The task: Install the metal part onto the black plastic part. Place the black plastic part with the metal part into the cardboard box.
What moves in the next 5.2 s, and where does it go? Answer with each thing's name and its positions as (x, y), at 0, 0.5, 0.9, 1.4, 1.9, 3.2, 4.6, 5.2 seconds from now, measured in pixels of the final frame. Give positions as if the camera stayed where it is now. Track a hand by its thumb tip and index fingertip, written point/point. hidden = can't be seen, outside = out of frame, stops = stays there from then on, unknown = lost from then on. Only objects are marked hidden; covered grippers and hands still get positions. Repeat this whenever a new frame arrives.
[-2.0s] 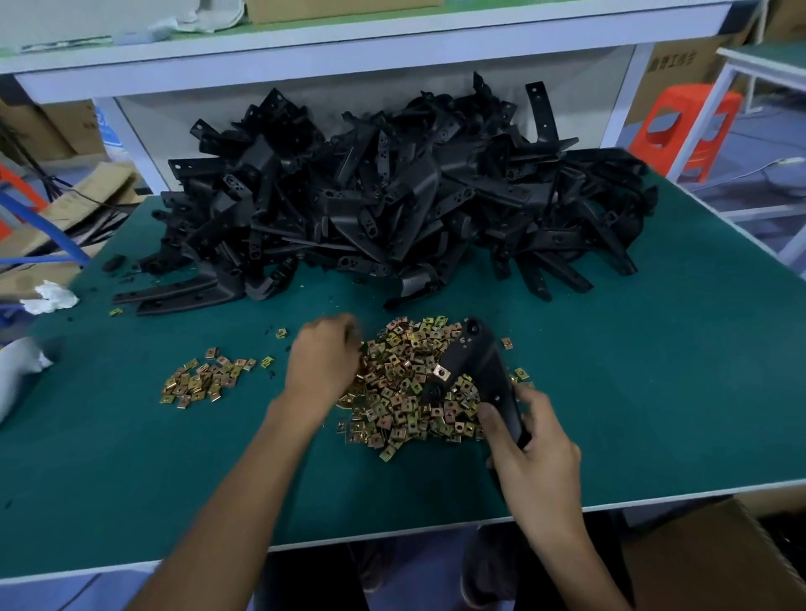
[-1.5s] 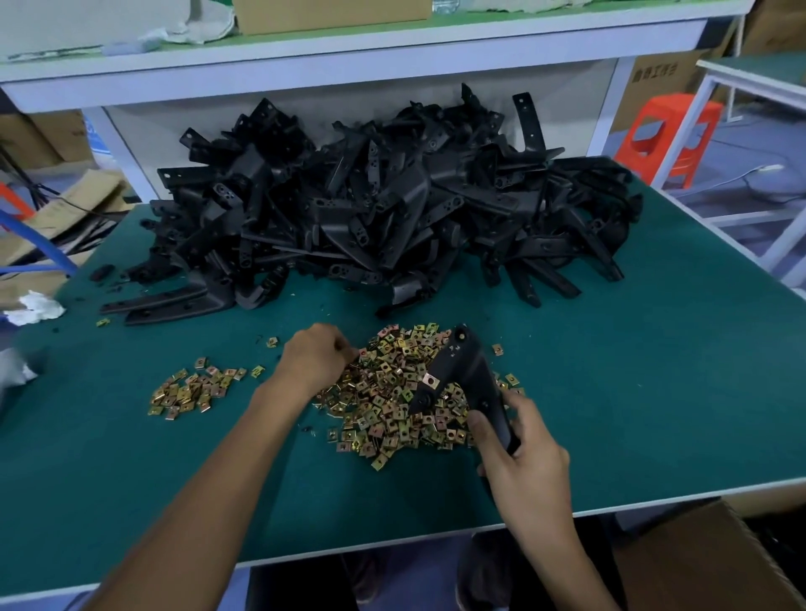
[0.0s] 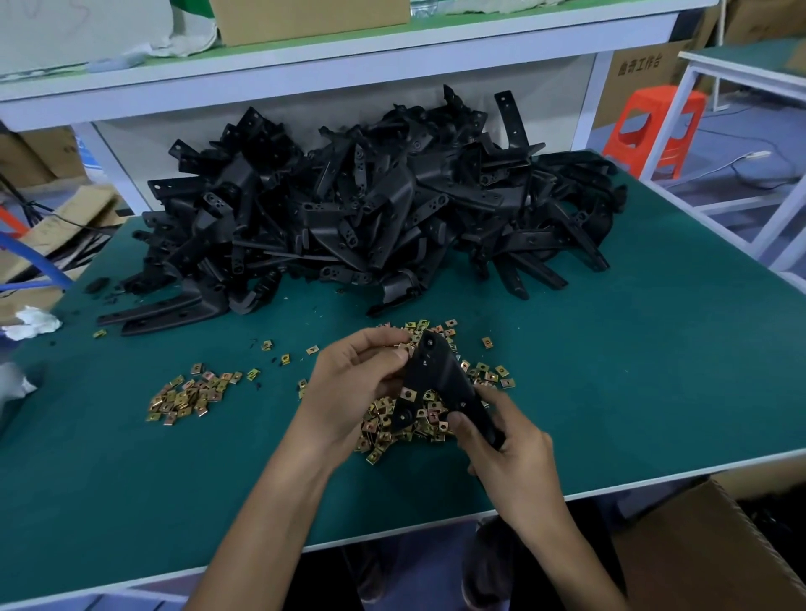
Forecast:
black plastic angled bracket: (443, 375) (441, 380) (449, 373) (467, 382) hidden hidden hidden hidden
black plastic angled bracket: (395, 195) (395, 195) (395, 195) (395, 195) hidden (399, 185) (465, 350) (463, 353)
left hand: (403, 355)/(410, 341) (406, 364)/(411, 353) (438, 361)/(421, 347) (449, 357)/(434, 354) (463, 382)/(455, 354) (322, 394)/(331, 381) (389, 349)/(393, 341) (367, 351)/(379, 345)
right hand: (453, 420)/(462, 394) (448, 418)/(457, 398) (451, 412)/(468, 393) (477, 462)/(469, 440) (782, 520)/(753, 515) (399, 229)/(396, 241) (466, 398)/(479, 384) (463, 401)/(477, 389)

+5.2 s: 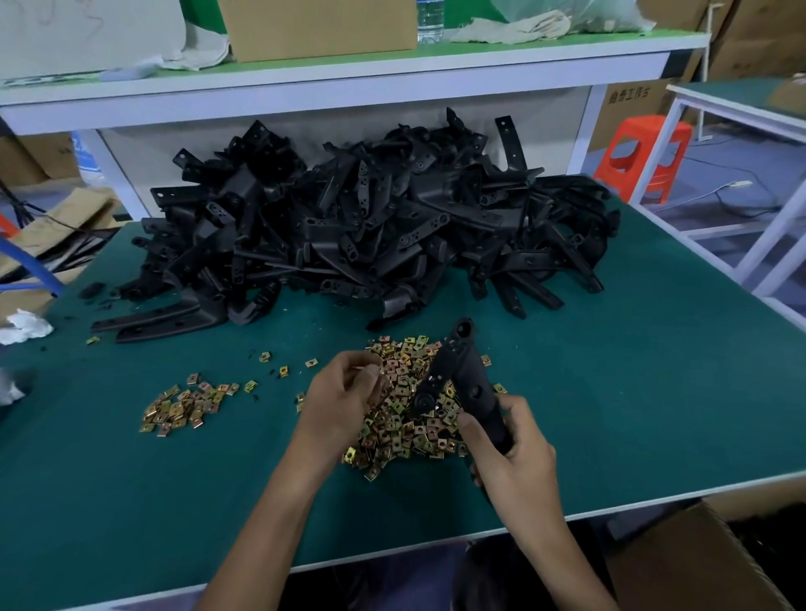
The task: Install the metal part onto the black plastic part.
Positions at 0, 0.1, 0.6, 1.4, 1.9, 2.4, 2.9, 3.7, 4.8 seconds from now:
black plastic angled bracket: (469, 373) (468, 373) (466, 374) (460, 380) (486, 363) (480, 365) (461, 375) (457, 381) (609, 422)
small brass clip nut: (377, 369) (375, 368) (415, 368) (429, 389) (424, 386) (420, 383) (417, 380) hidden (496, 388)
small brass clip nut: hidden hidden hidden hidden hidden (393, 346) (420, 341) (417, 350) (526, 360)
left hand: (369, 366)/(380, 360) (369, 363)/(376, 361) (411, 376)/(420, 360) (429, 381)/(433, 341) (419, 383)/(409, 370) (397, 351)/(402, 357) (409, 342)/(419, 333) (416, 350)/(418, 342) (487, 355)/(469, 329)
right hand: (465, 419)/(477, 407) (463, 418)/(476, 409) (460, 419)/(474, 408) (452, 419)/(465, 405) (476, 405)/(484, 399) (467, 408)/(482, 403) (457, 418)/(471, 404) (451, 423)/(465, 403) (544, 487)/(540, 465)

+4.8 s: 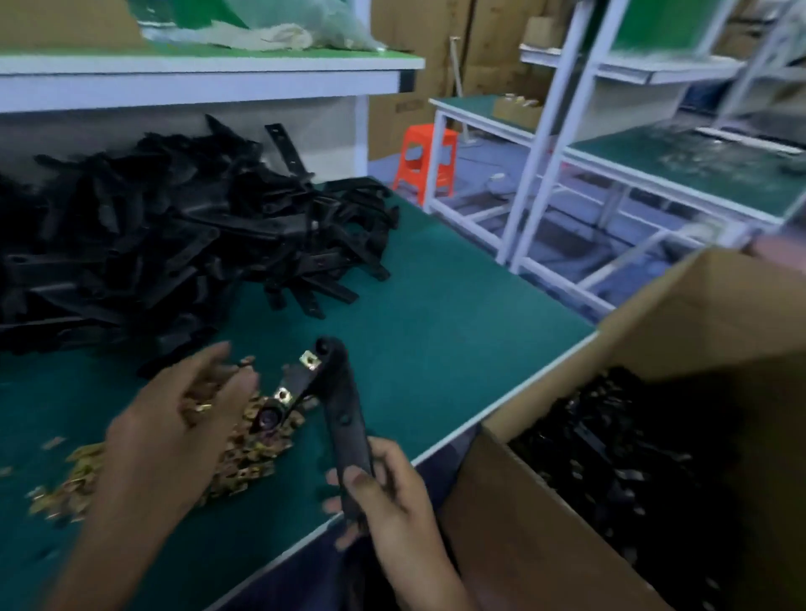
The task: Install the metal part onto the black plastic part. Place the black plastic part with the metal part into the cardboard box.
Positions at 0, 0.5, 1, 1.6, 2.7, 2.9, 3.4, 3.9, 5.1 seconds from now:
black plastic angled bracket: hidden hidden (329, 240) (338, 288) (239, 433) (238, 430) (241, 425) (249, 420) (242, 428)
small brass clip nut: hidden hidden hidden hidden (185, 439) (183, 442) (203, 449) (214, 442) (204, 450)
left hand: (250, 368)/(236, 345) (248, 400)/(254, 381) (129, 456)/(132, 424) (249, 350)/(246, 348) (188, 448)/(192, 426) (184, 455)/(186, 431) (200, 443)/(199, 426) (197, 398)/(203, 400) (178, 401)/(192, 384)
right hand: (342, 475)/(340, 454) (489, 406)/(492, 393) (319, 281)/(315, 245) (325, 312)/(334, 303) (234, 471)/(247, 405) (232, 472)/(246, 406) (229, 468)/(245, 408) (235, 462)/(259, 399) (233, 464)/(246, 410)

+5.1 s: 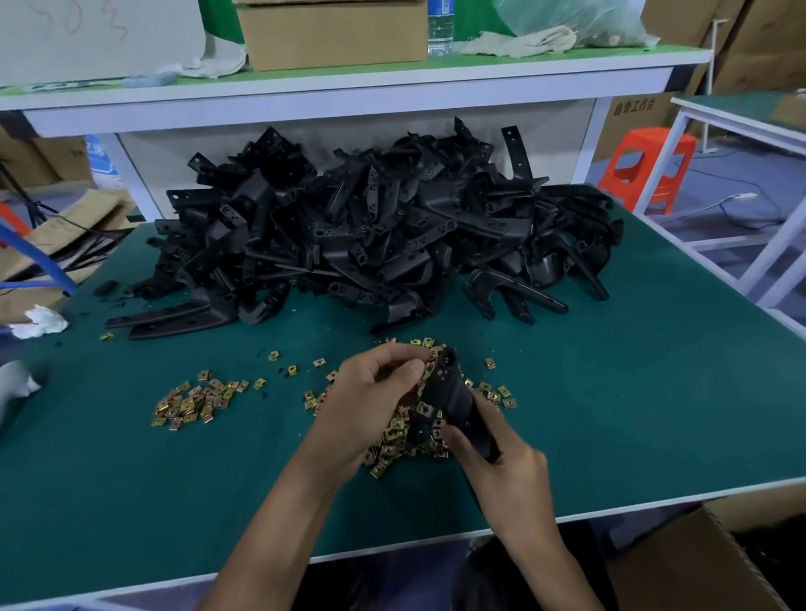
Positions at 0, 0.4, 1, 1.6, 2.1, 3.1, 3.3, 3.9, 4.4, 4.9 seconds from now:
black plastic angled bracket: (499, 278) (499, 278) (499, 278) (499, 278) (499, 278) (556, 367) (480, 423) (426, 448) (422, 446) (430, 444)
small brass clip nut: (428, 363) (421, 367) (445, 380) hidden hidden hidden hidden hidden hidden hidden
small brass clip nut: hidden hidden hidden hidden hidden (487, 356) (439, 353) (392, 416) (391, 422) (391, 435)
left hand: (418, 362)/(435, 352) (411, 362)/(425, 353) (438, 375)/(442, 375) (515, 393)/(521, 385) (386, 397)/(402, 387) (491, 355)/(488, 353) (437, 359)/(446, 350) (389, 417)/(396, 406) (388, 421)/(398, 421) (403, 450)/(393, 422)
right hand: (447, 431)/(460, 388) (440, 432)/(460, 388) (460, 452)/(480, 403) outside (501, 332)/(497, 321) (535, 410)/(547, 404) (470, 448)/(480, 404) (418, 477)/(440, 434) stops

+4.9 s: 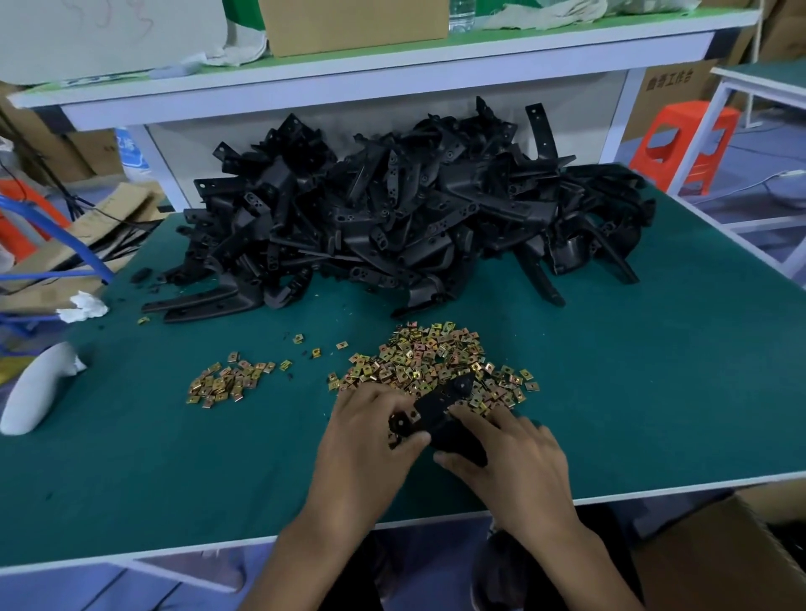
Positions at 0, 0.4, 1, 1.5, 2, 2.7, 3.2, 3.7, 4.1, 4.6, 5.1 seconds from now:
black plastic angled bracket: (451, 426) (465, 405) (450, 425) (446, 430) (445, 432) (440, 434) (651, 450) hidden hidden hidden hidden
black plastic angled bracket: (426, 289) (426, 289) (426, 289) (426, 289) (426, 289) (426, 289) (426, 289) (426, 289) (426, 289) (423, 275) (579, 337)
small brass clip nut: (413, 415) (445, 374) (420, 402) (413, 415) (410, 418) (405, 422) (721, 420) hidden hidden hidden hidden
small brass clip nut: hidden hidden (374, 394) (435, 371) (443, 381) (444, 400) (670, 405) hidden hidden hidden hidden
left hand: (425, 430)/(415, 402) (410, 433)/(402, 440) (376, 396)/(377, 408) (426, 378)/(447, 367) (432, 377)/(455, 376) (444, 397)/(464, 375) unknown
right hand: (437, 458)/(456, 415) (454, 427)/(478, 390) (446, 445)/(465, 410) (441, 453)/(458, 414) (438, 459)/(457, 416) (436, 456)/(453, 415) (647, 485)/(688, 465) (803, 487)/outside (459, 288)/(460, 282) (410, 280)/(427, 263) (616, 325)/(576, 312)

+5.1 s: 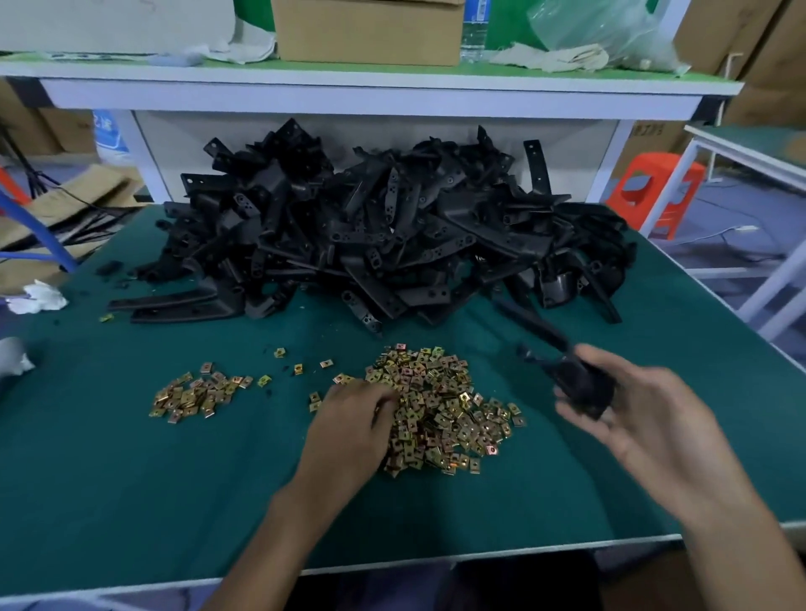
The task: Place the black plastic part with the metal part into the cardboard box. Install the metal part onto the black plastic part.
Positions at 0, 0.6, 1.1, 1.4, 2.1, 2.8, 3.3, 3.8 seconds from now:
black plastic angled bracket: (579, 380) (622, 460) (486, 467) stops
small brass clip nut: hidden (403, 358) (437, 411) (432, 423) (426, 430) (438, 443) (432, 433) (427, 442)
left hand: (388, 395)/(399, 393) (414, 363)/(412, 369) (428, 412)/(441, 408) (425, 423)/(439, 415) (427, 430)/(433, 421) (437, 436)/(439, 417) (399, 340)/(399, 335) (415, 375)/(430, 369)
right hand: (616, 372)/(575, 353) (636, 410)/(597, 394) (479, 432)/(475, 403) (471, 435)/(474, 404) (466, 435)/(464, 410) (463, 432)/(464, 414) (464, 432)/(472, 404) (460, 436)/(464, 410)

